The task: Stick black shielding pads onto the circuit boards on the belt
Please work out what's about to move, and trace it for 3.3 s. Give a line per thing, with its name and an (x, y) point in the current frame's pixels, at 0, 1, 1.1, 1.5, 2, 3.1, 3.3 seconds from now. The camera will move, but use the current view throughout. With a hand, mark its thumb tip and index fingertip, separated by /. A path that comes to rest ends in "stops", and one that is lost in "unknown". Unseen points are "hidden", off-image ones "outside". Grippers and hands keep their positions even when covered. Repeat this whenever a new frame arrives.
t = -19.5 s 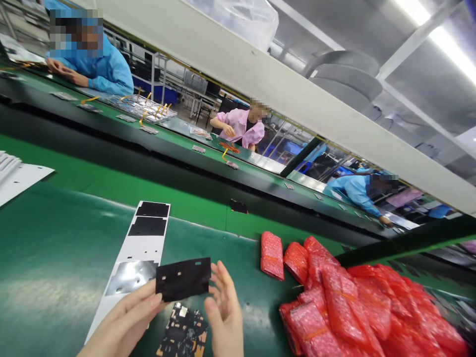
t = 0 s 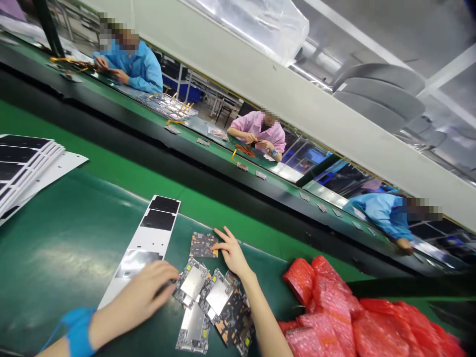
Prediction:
black circuit board: (205, 245) (206, 241) (206, 241) (206, 241) (203, 238) (195, 236) (194, 236)
black circuit board: (192, 282) (197, 271) (210, 270) (226, 258) hidden (221, 251) (221, 251)
black circuit board: hidden hidden hidden hidden (199, 265) (191, 265) (181, 262)
left hand: (171, 285)/(179, 280) (193, 246)/(199, 259) (202, 262)/(203, 271) (197, 268)/(205, 261) (200, 262)/(211, 243) (197, 286)/(211, 253) (204, 300)/(216, 272)
right hand: (225, 251)/(209, 252) (209, 270)/(210, 261) (220, 259)/(218, 256) (226, 259)/(225, 252) (218, 264)/(218, 251) (219, 297)/(216, 276) (206, 327)/(209, 288)

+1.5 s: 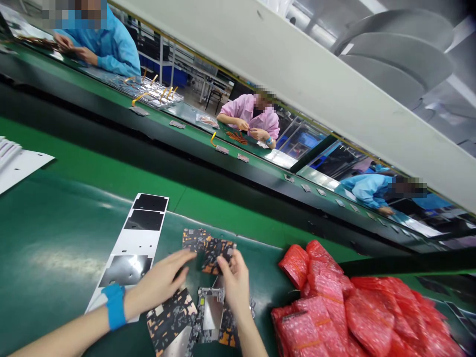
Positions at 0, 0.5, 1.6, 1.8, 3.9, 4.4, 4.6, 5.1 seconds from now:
black circuit board: (195, 240) (194, 236) (186, 235) stops
black circuit board: (219, 256) hidden (213, 247) stops
black circuit board: hidden (190, 267) (179, 270) (167, 266) stops
black circuit board: (171, 317) (171, 317) (171, 317) (171, 317) (171, 317) (156, 305) (153, 299) (154, 305)
black circuit board: (211, 311) (211, 311) (208, 313) (209, 312) (209, 276) stops
black circuit board: (181, 343) (181, 343) (181, 343) (181, 343) (218, 321) (201, 313) (191, 317) (195, 330)
left hand: (188, 269)/(198, 259) (192, 261)/(203, 240) (189, 287)/(204, 251) (197, 301)/(209, 271) unknown
right hand: (219, 257)/(217, 250) (212, 261)/(211, 248) (214, 295)/(210, 274) (202, 326)/(203, 287) (224, 315)/(225, 307) (196, 340)/(184, 325) (189, 341)/(186, 321) (227, 333)/(233, 309)

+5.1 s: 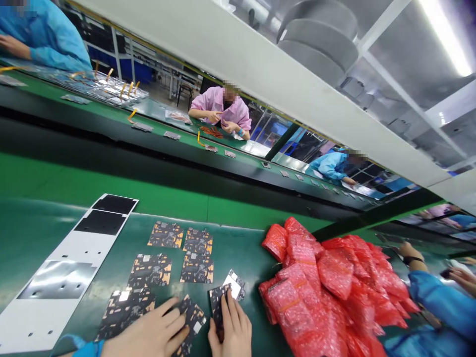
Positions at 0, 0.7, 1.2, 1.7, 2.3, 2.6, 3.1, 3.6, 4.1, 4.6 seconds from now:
white backing strip with black pads: (68, 268) (68, 268) (68, 268) (68, 268) (68, 268) (68, 268) (68, 268) (68, 268) (79, 267) (79, 296)
black circuit board: (150, 270) (150, 270) (150, 270) (150, 270) (154, 270) (156, 270) (154, 269) (154, 267) (142, 274) (142, 274)
black circuit board: (126, 312) (126, 312) (126, 312) (126, 312) (126, 312) (139, 306) (140, 310) (141, 323) (135, 328) (135, 328)
black circuit board: (186, 323) (194, 308) (184, 325) (184, 325) (184, 325) (184, 325) (198, 319) (184, 311) (182, 314) hidden
black circuit board: (221, 305) (227, 244) (229, 244) (229, 244) (226, 245) (218, 246) stops
black circuit board: (234, 286) (234, 286) (241, 291) (229, 286) (221, 273) stops
left hand: (180, 346)/(190, 328) (187, 340)/(190, 306) (195, 321)/(204, 281) (198, 326)/(203, 282) (177, 292)/(174, 249) (158, 324)/(159, 270) outside/(150, 330) (160, 330)/(167, 282) (110, 264)/(102, 233) (101, 288)/(83, 284)
right hand: (220, 318)/(223, 294) (239, 265)/(229, 250) (249, 292)/(236, 279) (229, 297)/(225, 276) (232, 260)/(221, 247) (223, 262)/(211, 248) (190, 350)/(184, 325) (183, 306)/(182, 276) (184, 288)/(179, 268) (117, 318)/(119, 276)

